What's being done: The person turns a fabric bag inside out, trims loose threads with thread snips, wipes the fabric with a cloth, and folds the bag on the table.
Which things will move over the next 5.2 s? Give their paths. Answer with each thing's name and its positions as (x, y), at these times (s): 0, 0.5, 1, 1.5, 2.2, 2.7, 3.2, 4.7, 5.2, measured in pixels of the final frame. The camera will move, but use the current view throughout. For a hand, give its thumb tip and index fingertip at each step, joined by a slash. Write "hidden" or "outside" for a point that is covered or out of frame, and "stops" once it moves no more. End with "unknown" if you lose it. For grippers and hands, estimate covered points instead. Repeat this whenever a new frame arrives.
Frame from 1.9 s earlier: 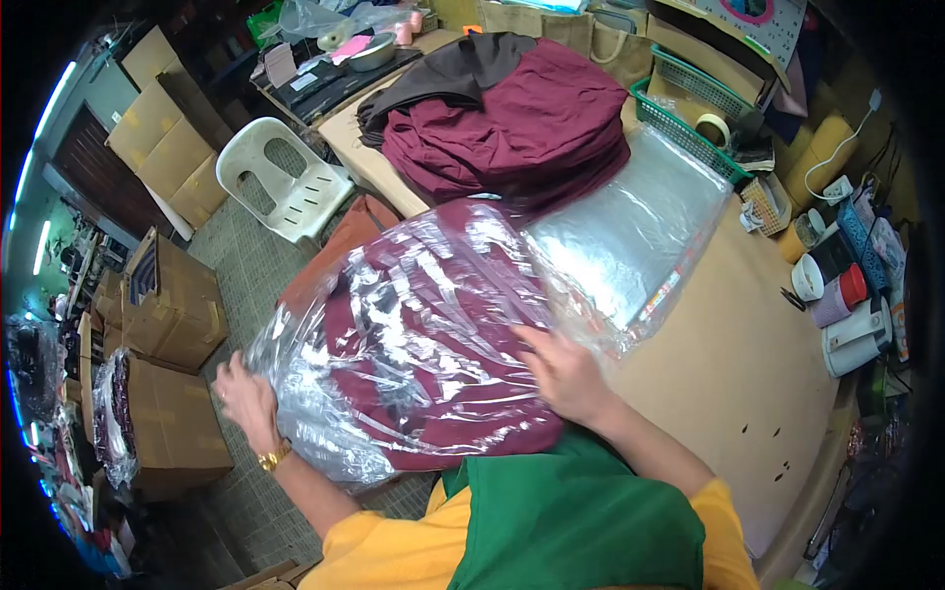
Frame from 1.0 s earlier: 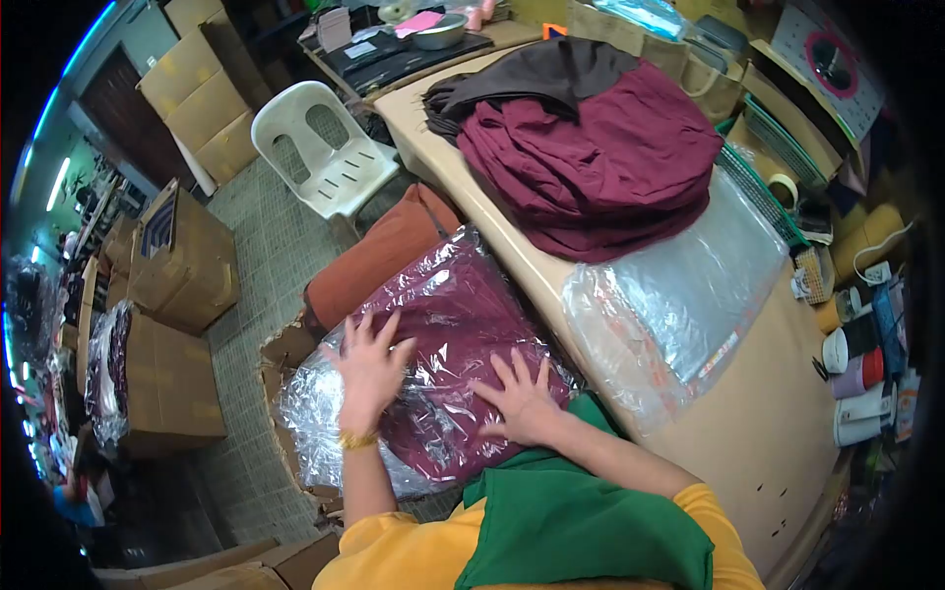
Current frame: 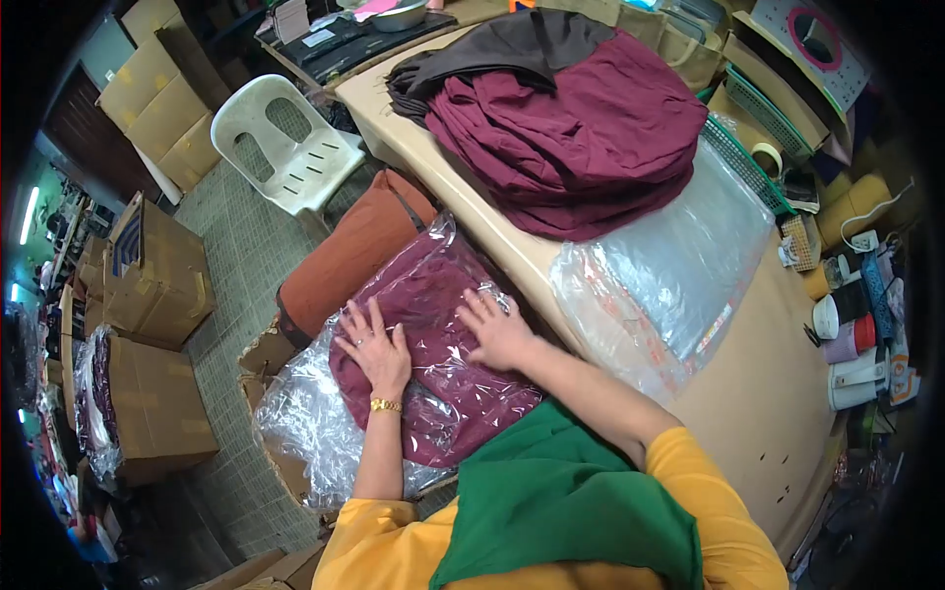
maroon bag wrapped in clear plastic: (421, 366) (479, 392) stops
maroon fabric bag with dark lining: (569, 111) (569, 111) (628, 109) (640, 313) (691, 379) (713, 400) (724, 413) (737, 419) (729, 412)
black thread snips: (812, 335) (812, 335) (812, 335) (811, 369) (778, 442) (805, 354) (774, 373) (792, 392) (789, 385)
left hand: (398, 326)/(370, 299) (592, 213)/(569, 135) (737, 206)/(740, 193) (622, 307)/(621, 259) (660, 282)/(643, 238) (748, 318)/(750, 239) (723, 391)/(739, 327) (764, 354)/(756, 369) (767, 348)/(758, 361)
right hand: (473, 357)/(461, 309) (704, 323)/(711, 300) (803, 342)/(810, 328) (813, 375)/(814, 373) (770, 448)/(765, 435) (795, 343)/(802, 315) (747, 385)/(747, 375) (787, 402)/(797, 414) (773, 380)/(774, 380)

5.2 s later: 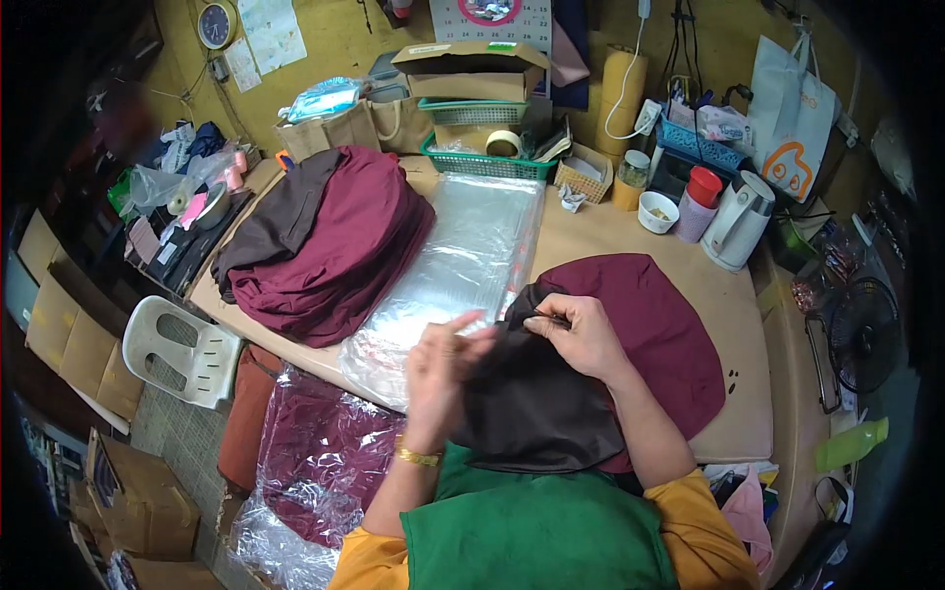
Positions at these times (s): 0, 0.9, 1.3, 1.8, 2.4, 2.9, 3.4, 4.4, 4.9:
maroon fabric bag with dark lining: (598, 366) (606, 343) (590, 341) (598, 324) (607, 315) (610, 316) (608, 315) (617, 315) (569, 323)
black thread snips: (555, 320) (614, 215) (594, 306) (577, 311) (553, 319) (542, 323) (503, 367) (493, 376) (548, 351)
left hand: (446, 323)/(463, 335) (508, 355)/(512, 349) (461, 348)/(452, 371) (480, 363)/(478, 371) (499, 384)/(500, 401) (457, 367)/(469, 367) (465, 368)/(475, 369) (471, 376)/(477, 386) (388, 313)/(395, 321)
right hand: (526, 331)/(537, 328) (593, 209)/(602, 189) (592, 308)/(592, 278) (494, 347)/(500, 345) (537, 310)/(541, 324) (527, 319)/(535, 319) (509, 380)/(513, 358) (505, 388)/(516, 393) (534, 356)/(548, 332)

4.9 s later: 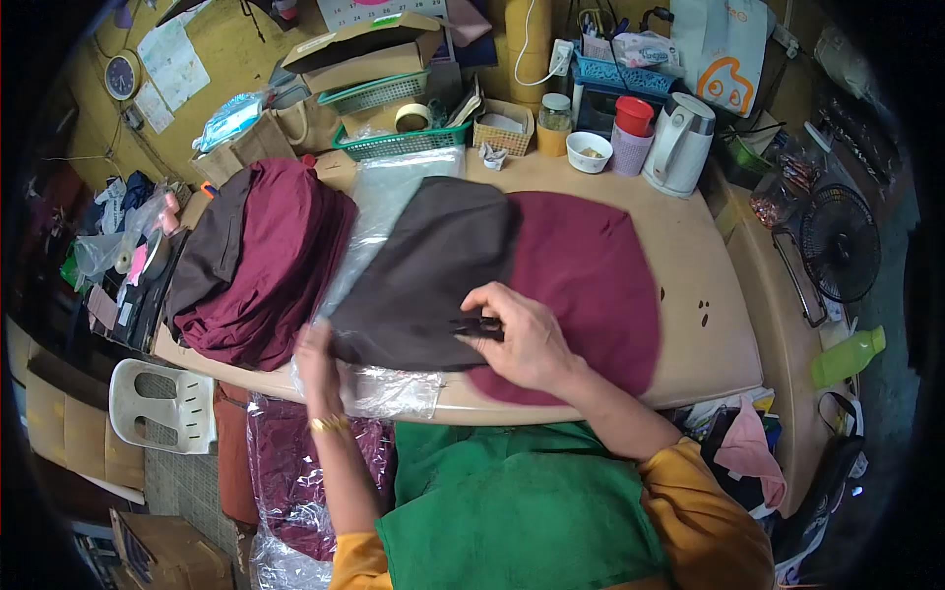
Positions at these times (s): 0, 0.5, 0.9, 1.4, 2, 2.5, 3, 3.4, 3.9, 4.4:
maroon fabric bag with dark lining: (509, 288) (502, 317) (509, 328) (508, 317) (518, 333) (533, 335) (538, 327) (528, 322) stops
black thread snips: (477, 327) (555, 239) (631, 237) (697, 291) hidden hidden (519, 321) (511, 338) (514, 356) (517, 347)
left hand: (322, 320)/(331, 327) (526, 396)/(529, 347) (503, 430)/(509, 370) (518, 415)/(510, 357) (551, 443)/(571, 395) (534, 442)/(564, 419) (495, 350)/(458, 324) (483, 362)/(469, 328) (477, 367)/(486, 333) (475, 372)/(479, 332)
right hand: (464, 336)/(472, 308) (537, 242)/(537, 240) (621, 233)/(624, 233) (681, 287)/(682, 299) (520, 310)/(502, 284) (533, 293)/(525, 267) (498, 325)/(506, 304) (506, 345)/(508, 326) (508, 366)/(507, 346) (501, 358)/(500, 345)

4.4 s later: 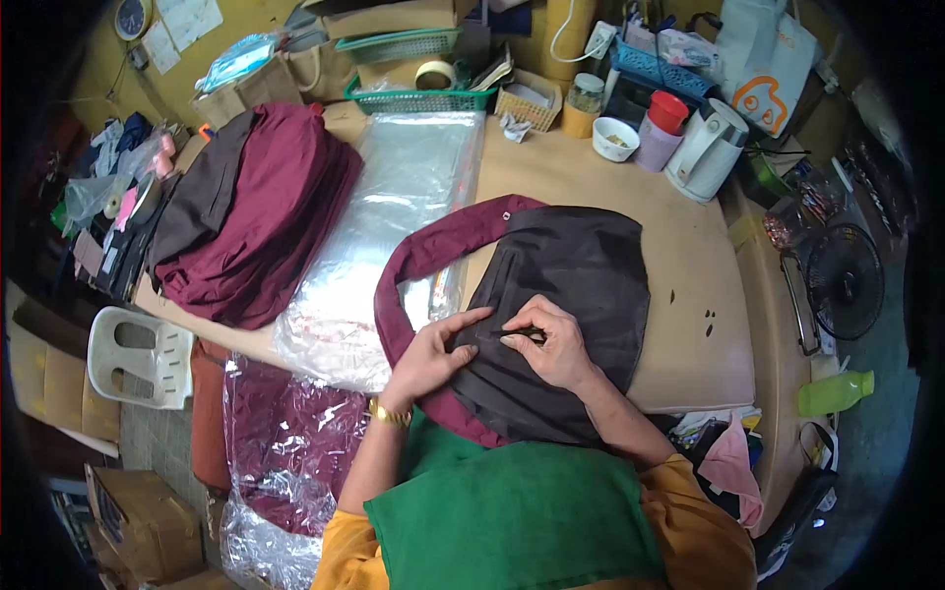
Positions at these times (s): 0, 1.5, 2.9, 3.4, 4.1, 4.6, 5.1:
maroon fabric bag with dark lining: (539, 310) (554, 318) (447, 279) (470, 270) (512, 284) (529, 271) (515, 254)
black thread snips: (527, 335) (646, 208) stops
left hand: (477, 355)/(486, 312) (426, 282)/(439, 271) (312, 155)/(292, 123) (462, 312)/(445, 272) (507, 306)/(541, 248) (519, 391)/(537, 379) (348, 296)/(402, 266)
right hand: (508, 344)/(509, 330) (525, 231)/(540, 242) (638, 292)/(615, 286) (588, 388)/(593, 356) (491, 312)/(490, 263) (517, 213)/(521, 182) (502, 304)/(498, 268)

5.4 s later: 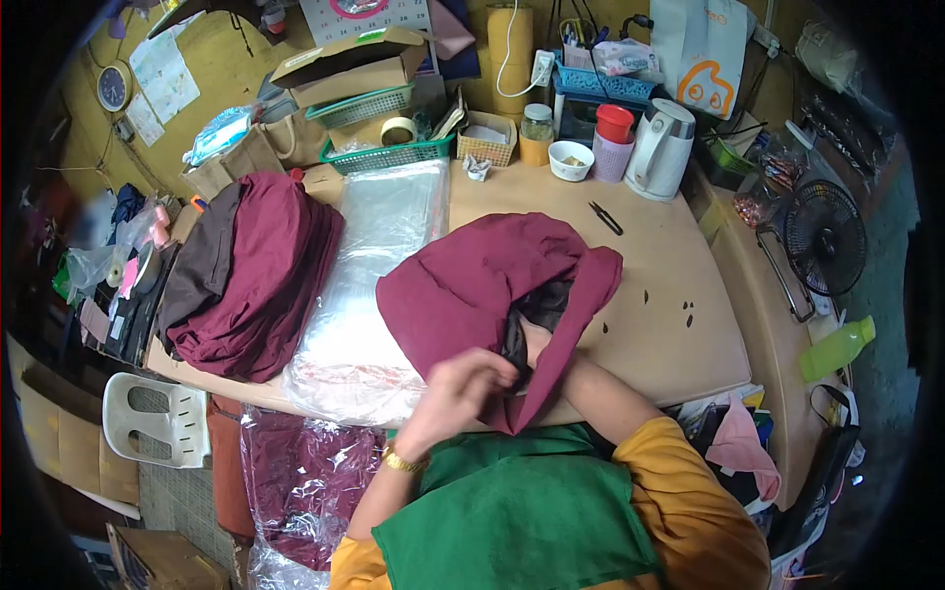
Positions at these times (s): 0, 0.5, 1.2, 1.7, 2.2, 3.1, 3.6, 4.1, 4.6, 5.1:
maroon fabric bag with dark lining: (490, 302) (497, 303) (462, 298) (459, 298) (458, 304) (462, 308) (472, 304) (450, 313) (443, 311) (460, 309)
black thread snips: (607, 218) (607, 218) (607, 218) (607, 218) (607, 218) (607, 218) (607, 218) (586, 218) (561, 295) (507, 354)
left hand: (493, 379)/(502, 356) (465, 373)/(447, 339) (441, 348)/(426, 343) (452, 341)/(446, 340) (470, 359)/(459, 342) (505, 352)/(501, 342) (495, 351)/(497, 356) (499, 358)/(498, 364) stops
right hand: (496, 352)/(485, 324) (596, 442)/(581, 431) (522, 319)/(530, 323) (516, 342)/(510, 326) (506, 342)/(496, 336) (508, 321)/(506, 326) (494, 312)/(492, 312) (588, 225)/(590, 215) (560, 282)/(548, 284) (527, 359)/(519, 347)

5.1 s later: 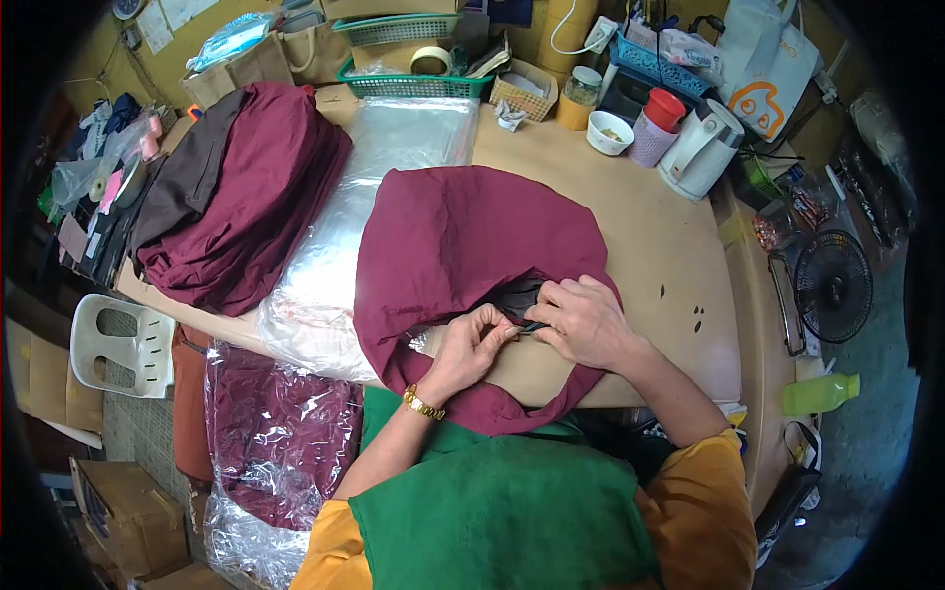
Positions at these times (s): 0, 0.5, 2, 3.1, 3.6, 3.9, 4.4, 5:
maroon fabric bag with dark lining: (480, 265) (466, 267) (433, 243) (491, 253) (524, 268) (557, 286) (519, 291) (520, 285)
black thread snips: (529, 327) (540, 332) (636, 220) stops
left hand: (512, 327)/(507, 333) (522, 368)/(512, 376) (422, 312)/(427, 294) (527, 270)/(529, 244) (550, 350)/(550, 325) (520, 409)/(535, 368) (355, 240)/(335, 223) (397, 261)/(399, 265)
right hand: (543, 334)/(538, 321) (546, 337)/(544, 324) (503, 310)/(494, 281) (511, 366)/(512, 325) (557, 357)/(561, 316) (593, 367)/(593, 338) (599, 230)/(603, 229) (591, 230)/(590, 221)

